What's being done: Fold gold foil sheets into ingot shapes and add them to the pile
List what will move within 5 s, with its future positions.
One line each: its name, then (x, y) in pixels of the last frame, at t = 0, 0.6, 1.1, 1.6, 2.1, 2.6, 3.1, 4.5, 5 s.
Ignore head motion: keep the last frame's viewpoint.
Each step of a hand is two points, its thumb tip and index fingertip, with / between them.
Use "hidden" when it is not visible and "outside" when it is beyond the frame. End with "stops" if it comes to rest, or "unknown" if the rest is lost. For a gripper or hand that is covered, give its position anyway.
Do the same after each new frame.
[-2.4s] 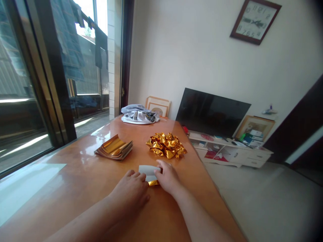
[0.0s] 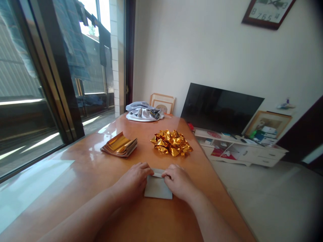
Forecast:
gold foil sheet with white back: (158, 185) (159, 185) (158, 185) (158, 176) (159, 175) (158, 177) (158, 178) (157, 182) (153, 183)
left hand: (146, 177)/(154, 179) (148, 181)/(153, 183) (148, 205)/(153, 182) (155, 189)/(149, 185) (151, 177)/(152, 177) (146, 180)/(152, 172) (146, 179)/(153, 172) (144, 181)/(151, 171) (144, 181)/(147, 173)
right hand: (167, 177)/(161, 179) (165, 183)/(162, 180) (165, 201)/(161, 183) unknown

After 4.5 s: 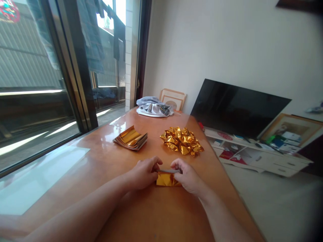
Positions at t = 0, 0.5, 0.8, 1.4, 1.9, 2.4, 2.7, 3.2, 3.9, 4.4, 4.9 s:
left hand: (155, 175)/(161, 167) (155, 176)/(157, 168) (153, 176)/(155, 174) (156, 176)/(157, 179) (154, 174)/(162, 168) (157, 175)/(159, 176) (157, 174)/(160, 173) (156, 176)/(160, 175) (155, 179)/(156, 180) (154, 176)/(159, 173) (155, 176)/(159, 176)
right hand: (176, 177)/(172, 170) (167, 181)/(168, 175) (169, 182)/(172, 178) (171, 183)/(172, 186) (178, 180)/(176, 173) (179, 179)/(179, 178) (178, 178)/(177, 178) (176, 180)/(172, 179) (177, 180)/(175, 182) (175, 177)/(176, 178) (179, 176)/(181, 177)

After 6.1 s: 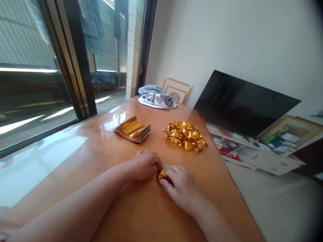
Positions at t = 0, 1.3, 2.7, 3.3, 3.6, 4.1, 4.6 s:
gold foil sheet with white back: (163, 172) (165, 170) (169, 172) (177, 175) stops
left hand: (155, 168)/(161, 172) (160, 168)/(158, 169) (165, 173)/(167, 176) (171, 174)/(167, 176) (171, 174)/(168, 175) (171, 173)/(167, 176) (172, 176)/(168, 175)
right hand: (164, 180)/(165, 182) (170, 174)/(171, 178) (172, 174)/(170, 174) (192, 183)/(190, 182) (188, 183)/(188, 179) (189, 189)/(184, 181) (185, 182)/(182, 182)

